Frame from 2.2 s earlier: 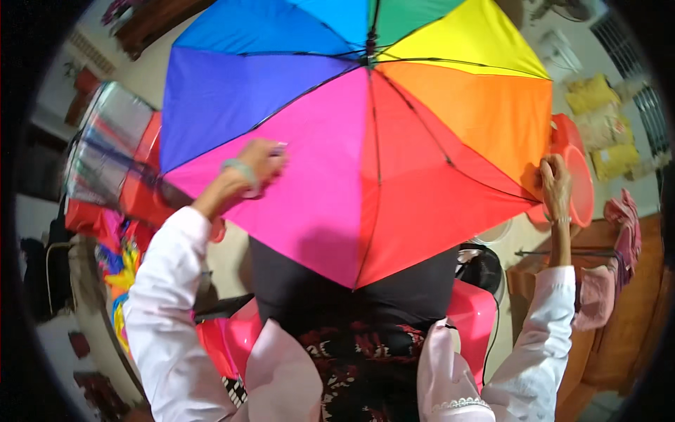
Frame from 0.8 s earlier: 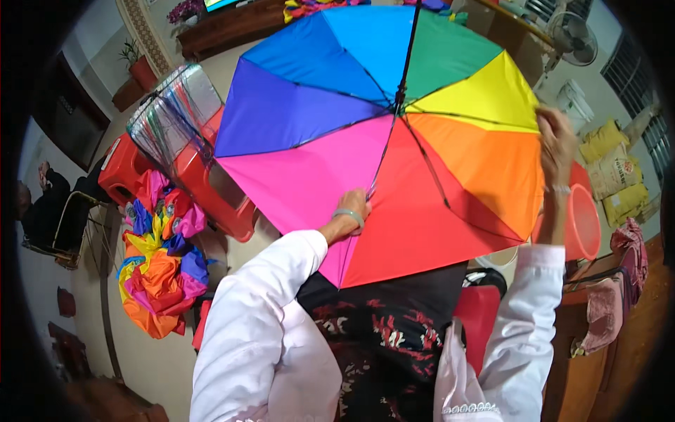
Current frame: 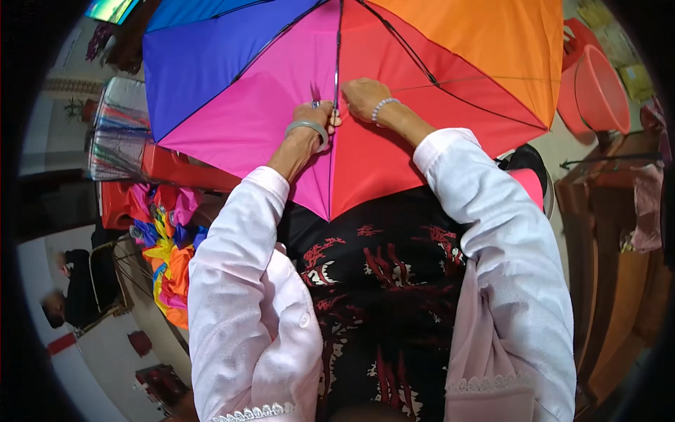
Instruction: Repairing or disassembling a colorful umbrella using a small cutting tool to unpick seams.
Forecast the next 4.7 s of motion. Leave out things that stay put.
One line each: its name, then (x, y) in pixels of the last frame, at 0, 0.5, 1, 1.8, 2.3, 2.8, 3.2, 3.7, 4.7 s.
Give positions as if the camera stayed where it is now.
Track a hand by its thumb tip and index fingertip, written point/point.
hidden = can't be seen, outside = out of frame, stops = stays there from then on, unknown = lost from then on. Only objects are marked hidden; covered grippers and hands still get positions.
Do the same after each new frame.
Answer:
blue-handled thread snips: (315, 99) (312, 100) (300, 103) (309, 102) (310, 101) (320, 99) (317, 101) (313, 100) (307, 105)
needle with dark thread: (422, 87) (409, 92) (425, 92) (415, 95) (374, 97) (460, 37) (411, 85) (408, 91) (399, 93)
left hand: (332, 101)/(337, 108) (331, 101)/(333, 107) (318, 102)/(323, 106) (323, 101)/(328, 106) (325, 96)/(331, 106) (349, 95)/(343, 108) (331, 100)/(337, 106) (329, 101)/(334, 107) (323, 103)/(324, 108)
right hand: (354, 94)/(352, 92) (341, 96)/(342, 98) (349, 99)/(349, 99) (344, 102)/(344, 104) (381, 21)/(377, 29) unknown

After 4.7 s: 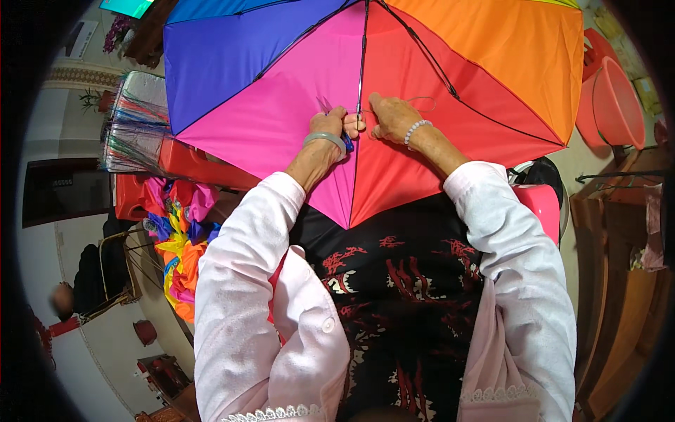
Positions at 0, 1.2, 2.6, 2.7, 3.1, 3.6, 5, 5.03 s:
needle with dark thread: (420, 101) (414, 102) (361, 115) stops
right hand: (377, 132)/(381, 109) (373, 136)/(380, 111) (364, 119)/(371, 120) (368, 120)/(377, 122) (375, 120)/(380, 120) (375, 118)/(379, 118) (372, 111)/(363, 99) (372, 111)/(363, 99)

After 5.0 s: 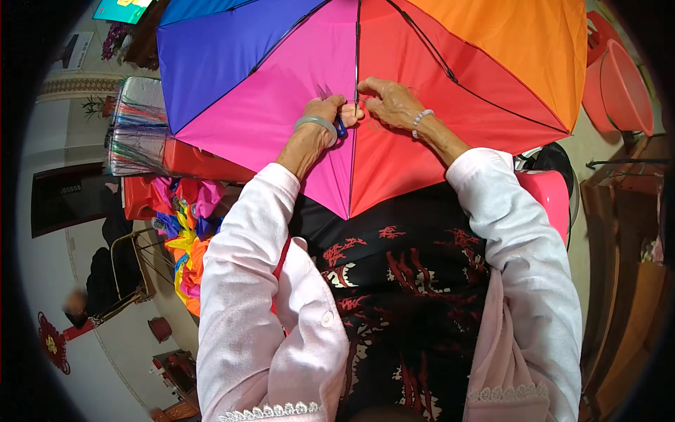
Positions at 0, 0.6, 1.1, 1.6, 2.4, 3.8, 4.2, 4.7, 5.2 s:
blue-handled thread snips: (326, 98) (333, 94) (324, 96) (326, 91) (326, 91) (322, 96) (328, 93) (337, 93) (341, 94)
left hand: (341, 94)/(347, 100) (348, 95)/(352, 103) (340, 95)/(343, 101) (342, 92)/(345, 97) (341, 92)/(344, 97) (335, 94)/(340, 101) (342, 92)/(347, 99) (349, 93)/(353, 105) (356, 90)/(359, 103)
right hand: (371, 99)/(361, 87) (373, 98)/(364, 87) (370, 99)/(360, 88) (368, 101)/(363, 90) (367, 99)/(362, 91) (365, 101)/(359, 90) (367, 102)/(360, 92) (371, 101)/(368, 96) (366, 101)/(367, 102)

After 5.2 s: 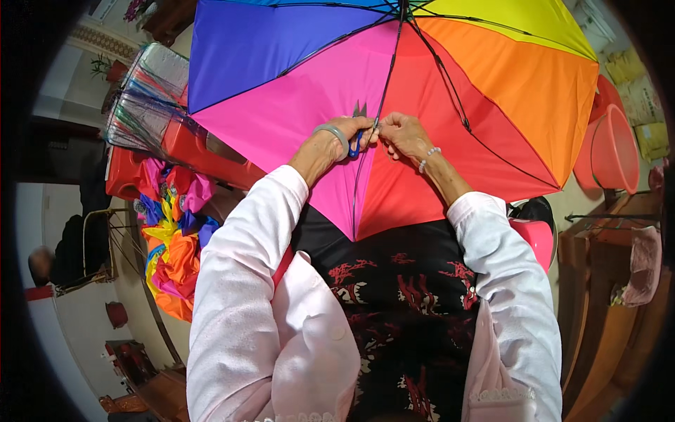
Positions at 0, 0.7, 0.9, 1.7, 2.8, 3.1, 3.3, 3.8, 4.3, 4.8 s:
rainbow umbrella: (392, 80) (391, 75) (390, 75) (395, 79) (401, 78) (408, 65) (410, 46) (403, 37) (399, 43) (401, 47)
blue-handled thread snips: (359, 118) (357, 117) (358, 118) (362, 118) (345, 99) (355, 86) (360, 86) (335, 72) (332, 73) (347, 78)
needle with dark thread: (381, 127) (384, 133) (383, 144) (404, 148) (485, 77) (499, 42) (512, 25) (385, 69) (409, 77) (440, 77)
left hand: (373, 118)/(373, 131) (373, 117)/(376, 129) (375, 120)/(377, 130) (377, 120)/(380, 131) (360, 113)/(354, 111) (355, 94)/(354, 89) (360, 92)/(359, 87) (353, 74)/(353, 78) (349, 74)/(350, 79) (355, 82)/(351, 91)
right hand: (380, 130)/(380, 131) (391, 132)/(393, 135) (390, 120)/(394, 124) (429, 91)/(436, 94) unknown

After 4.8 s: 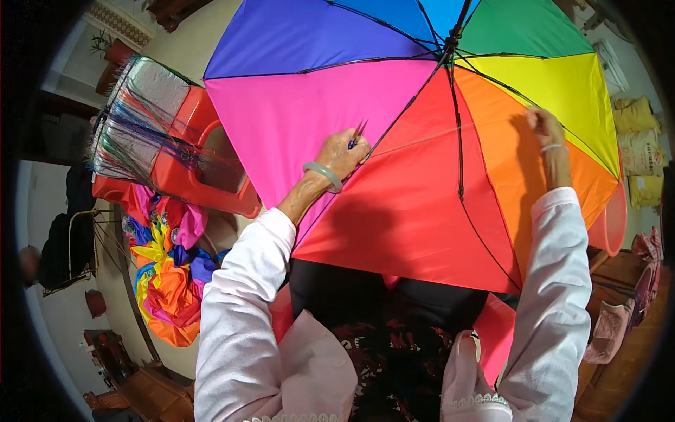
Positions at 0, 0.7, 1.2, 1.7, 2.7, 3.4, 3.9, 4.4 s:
rainbow umbrella: (420, 110) (415, 106) (410, 98) (408, 100) (412, 106) (413, 112) (410, 114) (424, 106)
blue-handled thread snips: (356, 136) (373, 144) (331, 127) (340, 134) (364, 145) (364, 155) (362, 157) (299, 124)
needle with dark thread: (448, 133) (467, 134) (379, 131) (380, 155) (495, 139) (491, 142) hidden hidden
left hand: (365, 143)/(358, 150) (365, 153)/(361, 147) (352, 134)/(353, 138) (355, 138)/(355, 143) (370, 152)/(367, 149) (347, 160)/(344, 158) (350, 157)/(346, 159) (285, 143)/(283, 133)
right hand: (533, 106)/(533, 109) (588, 116)/(582, 114) (404, 146)/(400, 146) (423, 80)/(411, 88) (635, 152)/(629, 137) unknown

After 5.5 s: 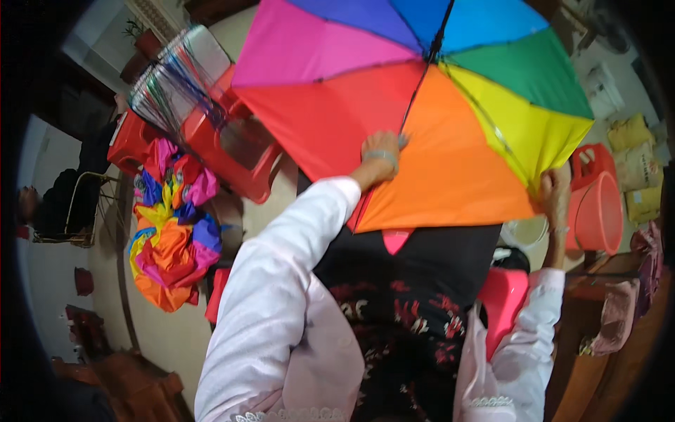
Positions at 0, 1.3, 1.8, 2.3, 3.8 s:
rainbow umbrella: (418, 93) (409, 88) (404, 124) (400, 128) (401, 131)
blue-handled thread snips: (403, 140) hidden (375, 158) (364, 155) (361, 164)
left hand: (402, 148)/(392, 148) (381, 184)/(381, 185) (385, 169)/(385, 176) (376, 164)/(378, 170) (372, 155)/(374, 162)
right hand: (550, 177)/(550, 177) (437, 133)/(435, 140) (411, 157)/(411, 158) (395, 168)/(396, 166) (396, 165)/(396, 169)

